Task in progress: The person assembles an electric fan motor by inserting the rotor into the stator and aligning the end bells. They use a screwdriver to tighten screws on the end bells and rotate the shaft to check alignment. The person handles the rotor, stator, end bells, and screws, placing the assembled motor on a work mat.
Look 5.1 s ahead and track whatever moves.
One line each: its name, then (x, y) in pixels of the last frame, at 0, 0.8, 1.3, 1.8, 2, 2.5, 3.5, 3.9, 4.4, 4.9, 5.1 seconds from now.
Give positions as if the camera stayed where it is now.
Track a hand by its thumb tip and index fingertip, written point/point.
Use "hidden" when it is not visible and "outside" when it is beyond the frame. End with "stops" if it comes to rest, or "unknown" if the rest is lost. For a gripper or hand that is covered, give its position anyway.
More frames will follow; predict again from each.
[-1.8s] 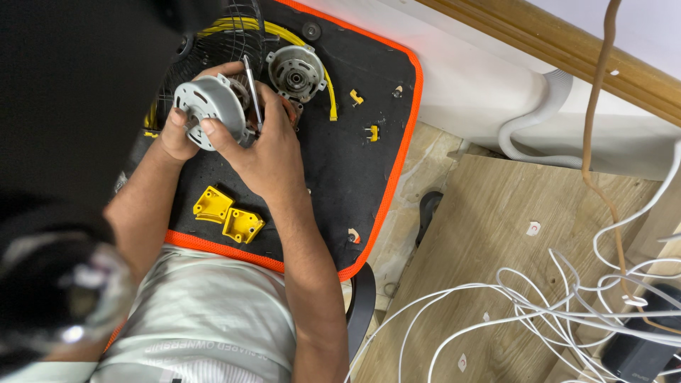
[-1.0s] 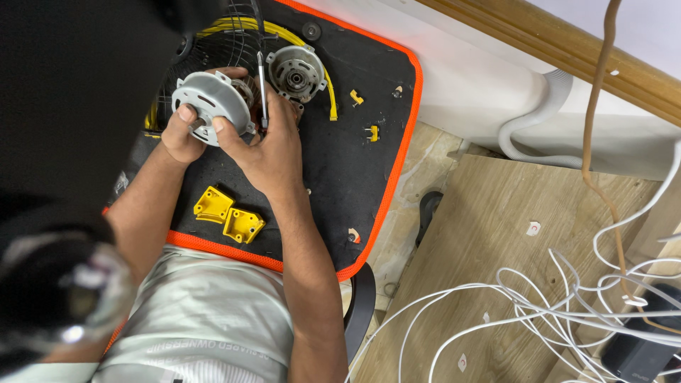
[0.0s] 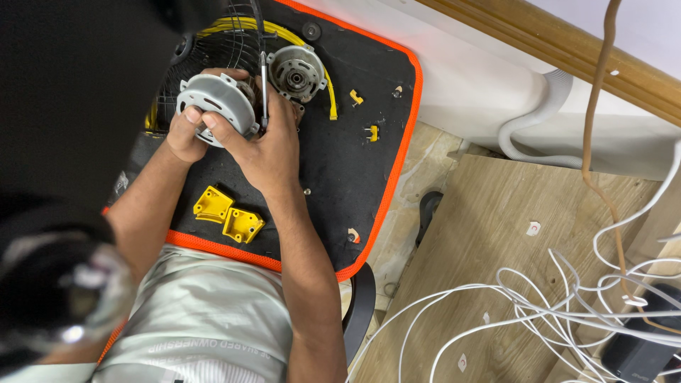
grey end bell with rotor and shaft: (218, 105) (200, 84) (209, 77) (205, 67) (205, 66) (207, 68) stops
red and black screwdriver: (264, 98) (278, 108) (290, 130) (265, 91) (252, 88) (250, 90) (242, 91) (242, 91) (241, 89) (250, 85) (259, 89)
left hand: (196, 112)/(238, 75) (159, 85)/(214, 63) (170, 68)/(224, 74) (170, 58)/(228, 74) (175, 61)/(230, 76) (174, 59)/(231, 82) (180, 60)/(228, 83) (183, 60)/(229, 82) (187, 60)/(227, 85) (188, 63)/(232, 75) (188, 63)/(230, 72)
right hand: (206, 123)/(252, 80) (258, 116)/(272, 88) (291, 122)/(286, 116) (301, 138)/(299, 128) (278, 123)/(276, 119) (290, 118)/(280, 120) (277, 125)/(269, 120) (277, 126)/(270, 121) (275, 126)/(268, 121) (287, 120)/(280, 117) (310, 136)/(298, 130)

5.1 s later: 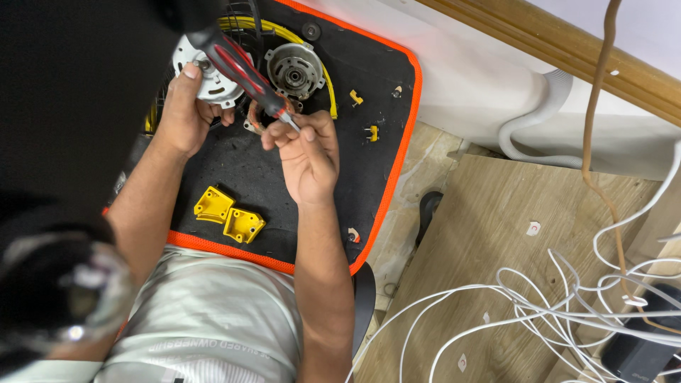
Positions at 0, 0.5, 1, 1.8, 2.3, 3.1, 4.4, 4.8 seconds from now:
grey end bell with rotor and shaft: (212, 68) (217, 67) (217, 67) (221, 70) (227, 64) (221, 71) (222, 72) (226, 68)
red and black screwdriver: (260, 89) (253, 81) (247, 80) (242, 81) (234, 85) (241, 83) (244, 80) (232, 89)
left hand: (189, 64)/(230, 73) (200, 62)/(225, 72) (196, 62)/(223, 71) (202, 67)/(218, 58) (207, 67)/(218, 64) (203, 65)/(218, 60) (205, 69)/(217, 60) (192, 65)/(219, 66)
right hand: (311, 137)/(299, 131) (281, 116)/(282, 119) (295, 121)/(272, 143) (286, 124)/(267, 143) (274, 129)/(259, 145) (267, 124)/(273, 150) (267, 124)/(272, 153) (261, 135)/(266, 158)

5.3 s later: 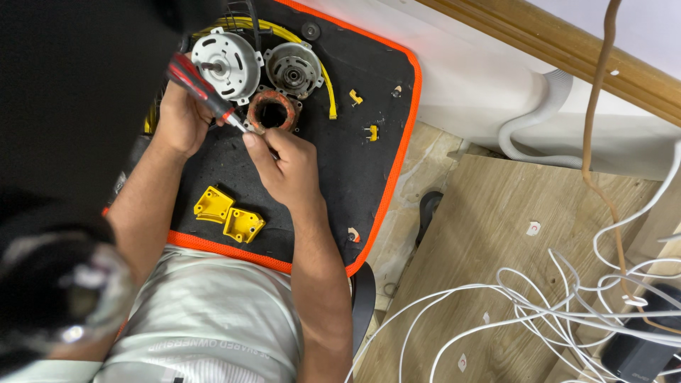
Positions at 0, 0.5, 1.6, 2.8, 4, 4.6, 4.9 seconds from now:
grey end bell with rotor and shaft: (226, 66) (223, 73) (221, 74) (205, 106) (221, 98) (232, 112) (232, 117)
red and black screwdriver: (213, 100) (242, 79) (243, 79) (224, 67) stops
left hand: (184, 64)/(219, 71) (192, 61)/(216, 64) (191, 63)/(212, 70) (164, 69)/(225, 86) (221, 142)/(204, 65) (212, 150)/(223, 79) (209, 158)/(229, 89)
right hand: (249, 137)/(262, 157) (264, 121)/(270, 149) (266, 121)/(273, 150) (208, 139)/(233, 101) (232, 141)/(240, 113) (223, 156)/(260, 89) (223, 162)/(252, 93)

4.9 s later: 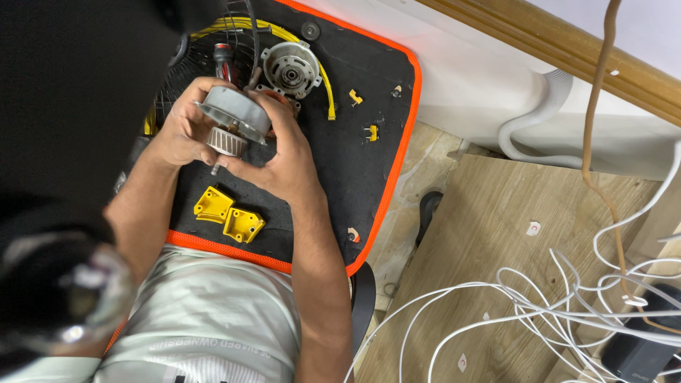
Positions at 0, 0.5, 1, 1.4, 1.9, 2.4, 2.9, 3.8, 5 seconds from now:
grey end bell with rotor and shaft: (232, 117) (236, 117) (236, 119) (234, 114) (178, 99) (179, 108) (193, 114) (232, 126) (215, 99)
left hand: (209, 158)/(229, 89) (209, 150)/(231, 91) (215, 135)/(230, 96) (211, 127)/(227, 89) (165, 72)/(183, 76) (170, 64)/(207, 93) (166, 69)/(213, 86) (245, 176)/(220, 76) (206, 124)/(222, 59)
right hand: (223, 162)/(251, 93) (222, 154)/(254, 102) (224, 141)/(251, 112) (227, 145)/(255, 101) (244, 126)/(262, 101) (227, 137)/(229, 117) (234, 128)/(235, 115) (253, 140)/(251, 124) (230, 124)/(238, 109)

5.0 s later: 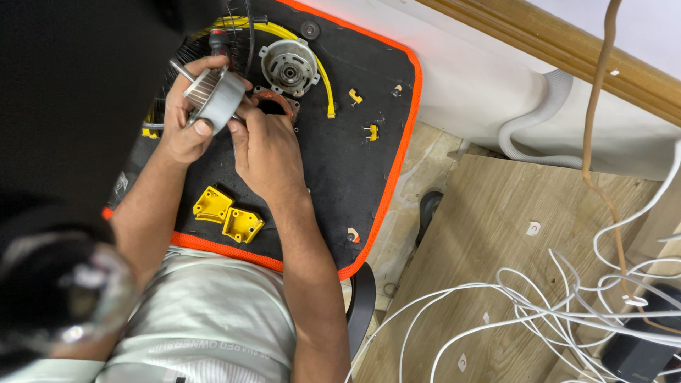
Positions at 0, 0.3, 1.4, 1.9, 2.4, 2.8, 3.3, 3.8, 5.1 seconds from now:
grey end bell with rotor and shaft: (215, 98) (218, 104) (230, 104) (230, 106) (229, 106) (236, 115) (274, 102) (272, 88) (192, 75)
red and black screwdriver: (218, 45) (218, 45) (218, 45) (218, 45) (218, 45) (218, 45) (218, 45) (221, 108) (215, 168)
left hand: (206, 124)/(222, 58) (208, 127)/(221, 70) (225, 112)/(231, 75) (227, 123)/(223, 79) (222, 117)/(225, 77) (227, 137)/(226, 86) (193, 118)/(210, 65) (214, 99)/(224, 74) (199, 113)/(191, 63)
right hand: (230, 124)/(238, 108) (234, 126)/(237, 122) (240, 132)/(246, 129) (241, 132)/(248, 134) (240, 132)/(246, 132) (249, 137)/(253, 138) (282, 128)/(281, 115) (276, 115)/(281, 106) (243, 138)/(264, 88)

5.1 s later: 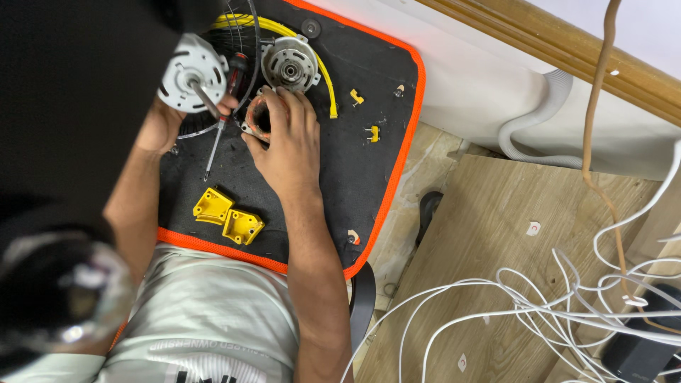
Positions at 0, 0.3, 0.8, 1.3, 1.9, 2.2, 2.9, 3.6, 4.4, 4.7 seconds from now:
grey end bell with rotor and shaft: (194, 74) (194, 72) (184, 69) (224, 85) (242, 80) (242, 76) (253, 85) (255, 87) (253, 107) (259, 110)
copper-wound stator: (268, 117) (272, 111) (293, 107) (271, 113) (230, 127) (234, 120) (246, 114) (249, 121) (240, 142) (246, 141)
left hand: (200, 113)/(192, 63) (200, 115)/(193, 69) (208, 106)/(187, 65) (244, 107)/(220, 66) (249, 111)/(244, 71) (250, 106)/(223, 59) (247, 130)/(231, 77) (254, 149)/(239, 79) (248, 162)/(227, 108) (244, 150)/(230, 83)
right hand: (244, 137)/(265, 87) (240, 124)/(286, 87) (289, 109)/(315, 90) (249, 140)/(297, 99) (203, 151)/(237, 115) (205, 146)/(237, 111) (253, 129)/(291, 83) (258, 122)/(272, 80) (234, 161)/(269, 104) (239, 157)/(281, 104)

